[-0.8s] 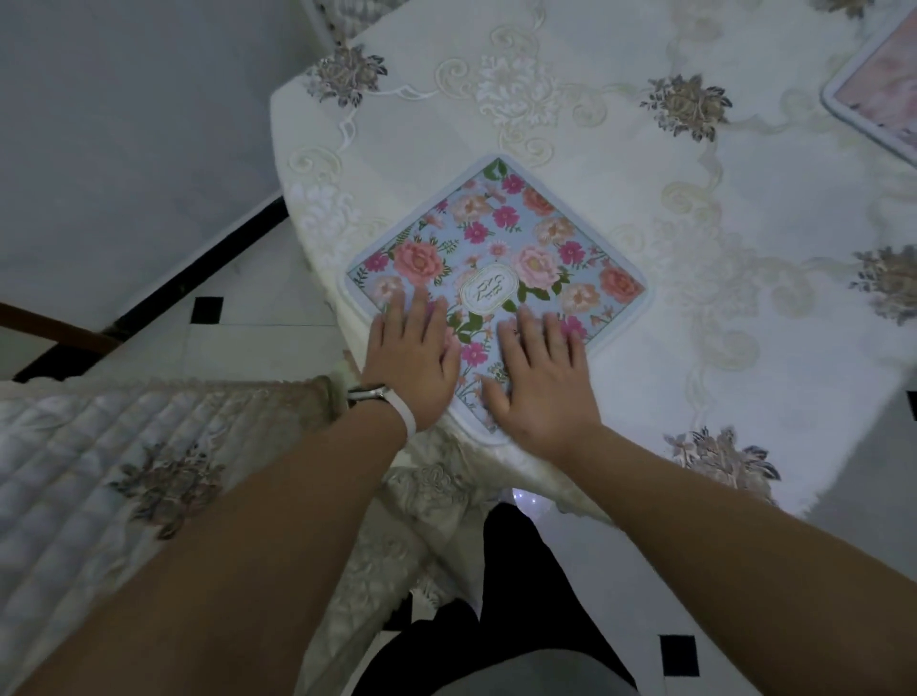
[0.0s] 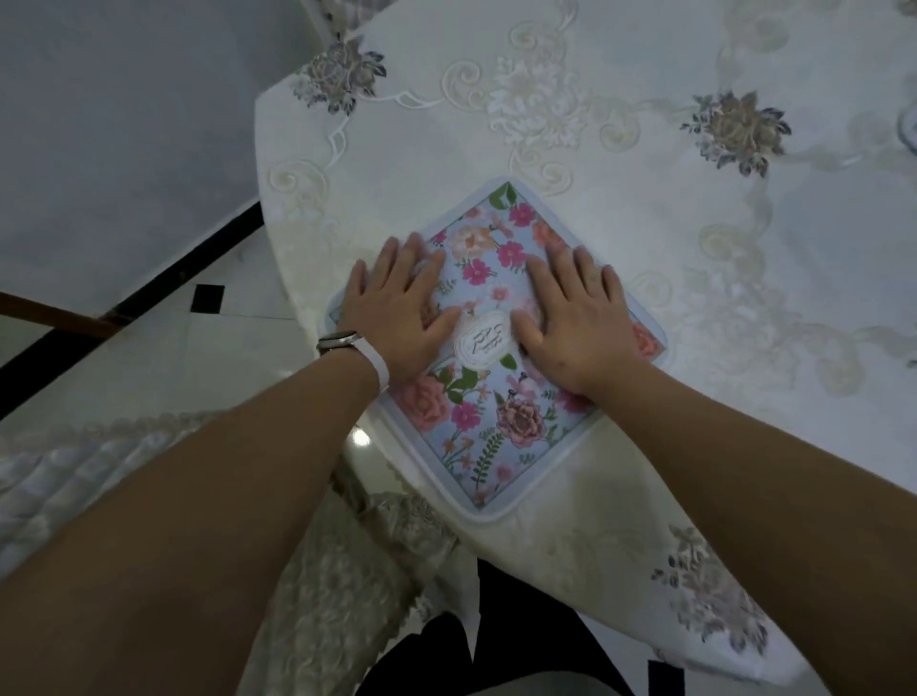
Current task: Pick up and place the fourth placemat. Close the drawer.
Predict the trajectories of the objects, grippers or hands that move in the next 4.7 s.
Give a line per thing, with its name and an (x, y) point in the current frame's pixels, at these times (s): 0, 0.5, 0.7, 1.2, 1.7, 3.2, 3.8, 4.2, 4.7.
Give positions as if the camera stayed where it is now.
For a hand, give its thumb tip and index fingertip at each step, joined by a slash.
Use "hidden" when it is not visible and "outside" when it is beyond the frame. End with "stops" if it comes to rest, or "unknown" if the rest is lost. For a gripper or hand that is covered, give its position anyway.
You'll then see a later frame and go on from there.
left hand: (454, 307)/(437, 249) (405, 313)/(376, 262) (389, 384)/(359, 330) (355, 588)/(367, 504) outside unknown
right hand: (519, 307)/(538, 253) (599, 343)/(626, 293) (594, 428)/(628, 370) (580, 611)/(610, 539) outside unknown

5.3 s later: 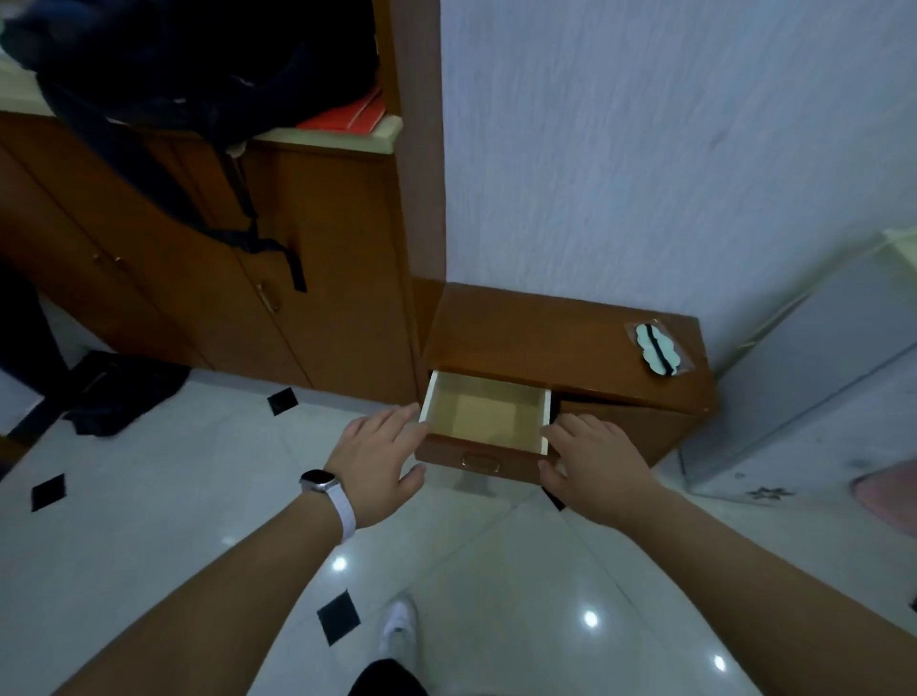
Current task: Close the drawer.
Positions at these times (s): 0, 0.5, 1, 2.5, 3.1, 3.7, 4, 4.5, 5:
wooden drawer with brass handle and pale interior: (484, 423) (484, 423) (484, 423) (489, 412) (491, 412) (490, 413) (490, 397) stops
left hand: (419, 470)/(420, 438) (410, 399)/(414, 382) (471, 414)/(469, 400) (482, 391)/(485, 363) (483, 404)/(485, 363) (477, 414)/(485, 365) (478, 402)/(485, 364) (475, 394)/(482, 365) (476, 392)/(482, 366)
right hand: (544, 461)/(545, 444) (527, 403)/(538, 398) (527, 437)/(533, 434) (490, 422)/(503, 387) (492, 421)/(505, 382) (492, 420)/(504, 381) (491, 399)/(504, 365) (494, 390)/(506, 364) (495, 387)/(506, 365)

